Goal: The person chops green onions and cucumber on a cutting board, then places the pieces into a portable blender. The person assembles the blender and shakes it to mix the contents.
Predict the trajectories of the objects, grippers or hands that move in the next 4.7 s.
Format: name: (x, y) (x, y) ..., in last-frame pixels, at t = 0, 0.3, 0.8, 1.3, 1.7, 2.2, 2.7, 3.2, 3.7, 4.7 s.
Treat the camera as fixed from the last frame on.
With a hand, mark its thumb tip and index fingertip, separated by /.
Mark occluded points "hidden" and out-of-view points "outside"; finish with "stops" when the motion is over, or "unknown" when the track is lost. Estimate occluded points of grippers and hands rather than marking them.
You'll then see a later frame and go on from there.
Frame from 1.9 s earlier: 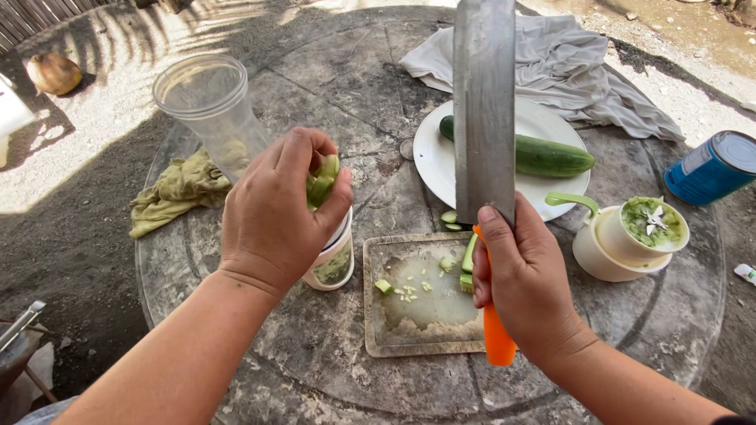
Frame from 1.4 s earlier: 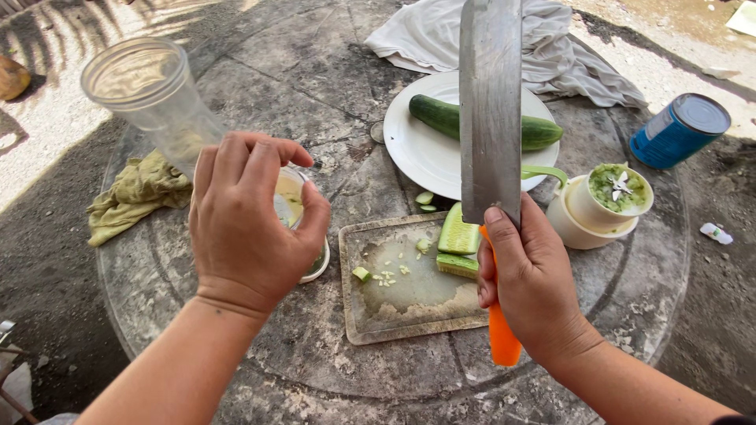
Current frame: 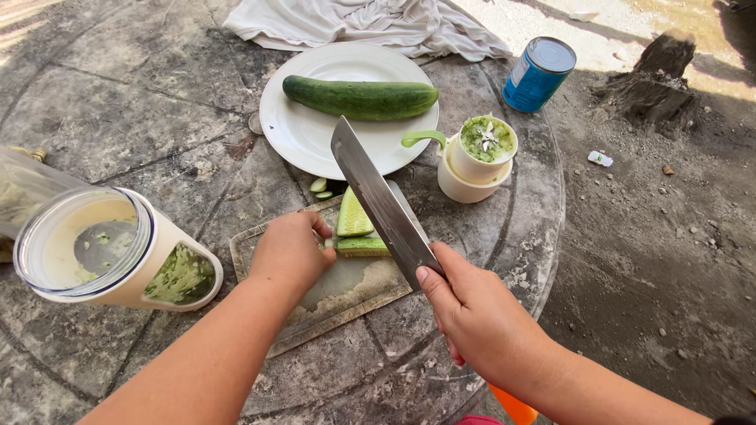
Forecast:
knife with orange handle: (402, 240) (402, 231) (344, 213) (335, 211) (456, 208) (469, 232) (380, 274) (349, 266) (343, 269) (360, 263)
small cucumber bits: (326, 243) (325, 256) (143, 226) hidden hidden hidden hidden hidden hidden hidden
narrow cucumber strip: (361, 247) (361, 247) (361, 247) (361, 247) (390, 256) (371, 272) (338, 276) (341, 281) (340, 283) (310, 261)
left hand: (330, 257)/(321, 242) (328, 268)/(320, 253) (187, 226)/(169, 213) (139, 234)/(131, 221) (372, 276)/(383, 245) (345, 275)/(362, 261) (313, 272)/(322, 260) (312, 276)/(318, 262) (309, 276)/(315, 263) (306, 266)/(290, 251)
right hand: (413, 271)/(419, 281) (414, 265)/(427, 281) (347, 230)/(352, 240) (338, 228)/(341, 235) (459, 227)/(446, 218) (468, 248)/(459, 245) (388, 282)/(395, 284) (370, 280)/(375, 275) (362, 291)/(375, 287) (371, 278)/(382, 278)

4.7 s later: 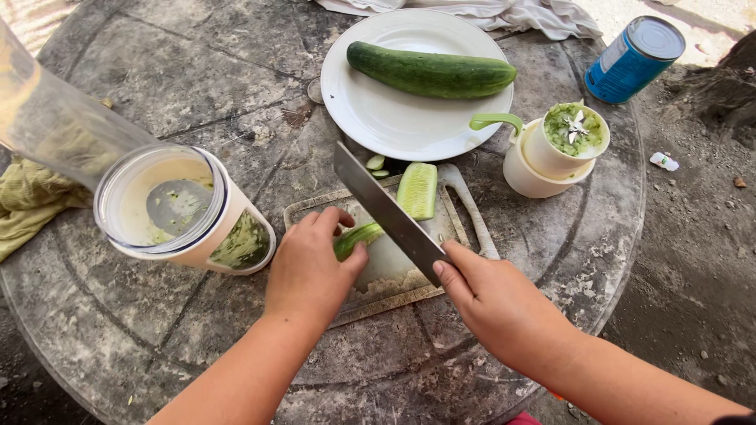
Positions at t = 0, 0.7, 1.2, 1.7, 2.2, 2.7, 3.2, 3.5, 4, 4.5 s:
knife with orange handle: (419, 248) (396, 254) (389, 256) (396, 253) (393, 258) (389, 256) (372, 272) (379, 267) (371, 279) (389, 260)
narrow cucumber strip: (358, 238) (346, 243) (338, 247) (335, 250) (348, 241) (344, 244) (359, 235) (347, 249) (358, 236) (345, 245)
left hand: (360, 244)/(345, 227) (355, 246)/(349, 228) (341, 254)/(342, 236) (343, 255)/(339, 238) (348, 251)/(339, 235) (347, 253)/(334, 238) (342, 267)/(333, 252) (338, 271)/(326, 258) (338, 272)/(333, 258) (346, 260)/(327, 233)
right hand: (431, 265)/(440, 266) (417, 277)/(428, 272) (406, 280)/(422, 280) (411, 272)/(418, 268) (414, 283)/(425, 279) (414, 283)/(424, 275) (401, 303)/(411, 296) (400, 293)/(413, 292) (395, 308)/(407, 301) (412, 291)/(419, 283)

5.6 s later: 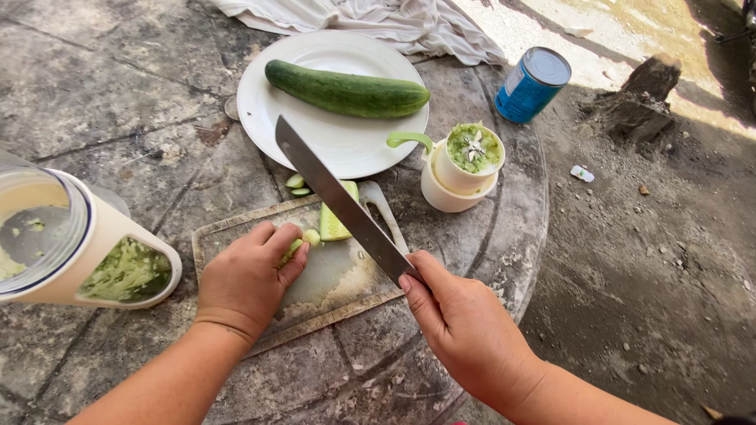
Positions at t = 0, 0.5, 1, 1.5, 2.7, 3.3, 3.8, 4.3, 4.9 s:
knife with orange handle: (378, 248) (367, 197) (267, 174) (325, 190) (358, 324) (316, 252) (207, 245) (311, 214) (361, 270)
narrow cucumber strip: (298, 243) (254, 203) outside hidden hidden hidden hidden hidden hidden
few diced cucumber pieces: hidden (263, 299) (263, 299) (263, 299) (249, 294) (165, 175) hidden hidden hidden
left hand: (306, 248)/(293, 241) (280, 189)/(260, 187) (12, 151)/outside (143, 181)/(133, 176) (257, 315)/(245, 282) (206, 198)/(178, 171) outside (71, 262)/(69, 210) (268, 268)/(276, 216)
right hand: (406, 285)/(408, 277) (370, 226)/(369, 231) (263, 216)/(267, 226) (329, 230)/(319, 224) (375, 334)/(387, 357) (334, 275)/(335, 290) (199, 282)/(240, 274) (304, 239)/(336, 264) (374, 304)/(373, 271)

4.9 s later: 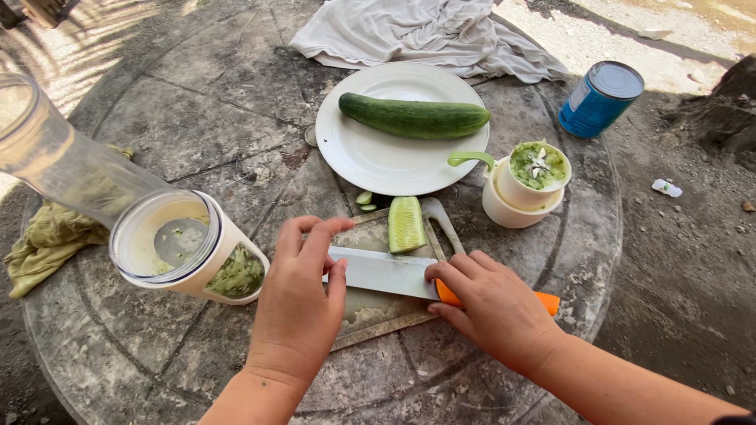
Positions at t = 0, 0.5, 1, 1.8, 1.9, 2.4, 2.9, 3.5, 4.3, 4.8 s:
knife with orange handle: (419, 279) (400, 281) stops
white blender cup with window: (195, 251) (195, 251) (195, 251) (195, 251) (195, 251) (192, 280) (193, 269) (212, 259) (229, 235) (240, 245)
blender blade lid with green strap: (527, 185) (527, 185) (496, 164) (209, 135) (234, 141) (113, 234) (188, 228) (236, 211) (276, 209) (326, 230)
left hand: (340, 269)/(347, 225) (358, 245)/(360, 205) (411, 239)/(356, 164) (59, 256)/(14, 205) outside (237, 291)/(142, 236) (258, 261)/(193, 219) (268, 269)/(226, 205) (288, 266)/(259, 190) (323, 276)/(300, 195)
right hand: (432, 309)/(431, 278) (506, 219)/(573, 178) (474, 179)/(511, 129) (202, 148)/(221, 88) (241, 181)/(210, 72) (192, 256)/(64, 224) (193, 279)/(133, 161) (216, 204)/(249, 127) (288, 227)/(287, 143) (326, 273)/(342, 183)

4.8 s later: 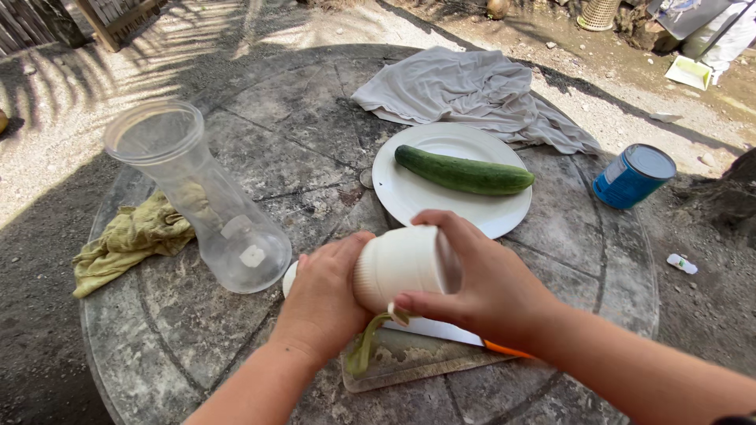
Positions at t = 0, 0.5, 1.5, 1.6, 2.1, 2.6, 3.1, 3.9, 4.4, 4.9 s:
white blender cup with window: (325, 274) (383, 218) (314, 172) (314, 176) (323, 171) (314, 170) (347, 171) (287, 204) (222, 230) (241, 279)
blender blade lid with green strap: (408, 269) (484, 239) (444, 231) (439, 238) (418, 272) (400, 278) (403, 287) (344, 311) (268, 347) (300, 376)
left hand: (391, 312)/(378, 234) (416, 269)/(366, 175) (334, 147)/(328, 143) (338, 154)/(326, 150) (325, 156)/(323, 149) (304, 154)/(316, 152) (358, 156)/(359, 157) (293, 210)/(293, 179) (205, 255)/(238, 204) (297, 339)/(237, 267)
right hand: (408, 309)/(419, 227) (501, 202)/(473, 227) (473, 176)/(417, 198) (465, 180)/(409, 210) (443, 223)/(380, 235) (427, 235)/(368, 238) (429, 250)/(367, 246) (383, 277)/(328, 282) (327, 302)/(294, 312) (341, 331)/(312, 343)

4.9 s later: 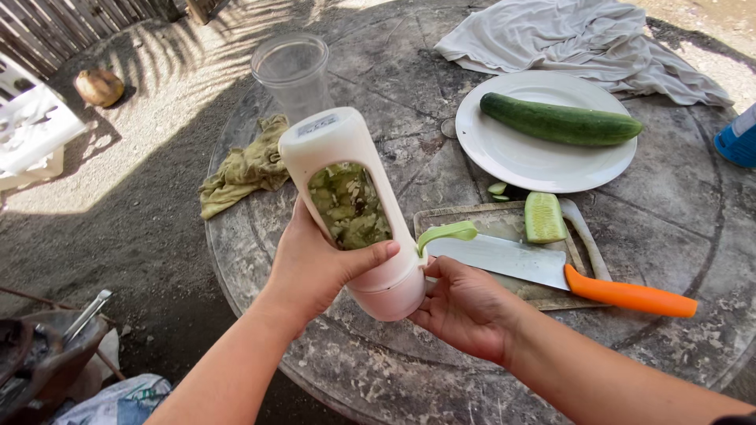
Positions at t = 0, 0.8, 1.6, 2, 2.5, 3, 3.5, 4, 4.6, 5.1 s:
white blender cup with window: (343, 198) (340, 233) (351, 253) (354, 255) (352, 258) (346, 259) (341, 246) (503, 210) outside outside
blender blade lid with green strap: (390, 290) (372, 285) (371, 288) (374, 289) (368, 298) (363, 298) (362, 297) (493, 277) (726, 231) outside
left hand: (395, 248)/(341, 187) (381, 272)/(317, 216) (292, 265)/(267, 175) (301, 273)/(273, 179) (279, 218)/(291, 154) (267, 198)/(291, 150) (275, 199)/(284, 149) (479, 132)/(481, 64) outside outside
right hand: (425, 260)/(396, 270) (405, 271)/(382, 235) (281, 228)/(283, 207) (283, 223)/(287, 207) (273, 231)/(273, 209) (273, 222)/(296, 219) (311, 280)/(279, 198) (467, 186)/(455, 122) (718, 180)/(734, 106) outside

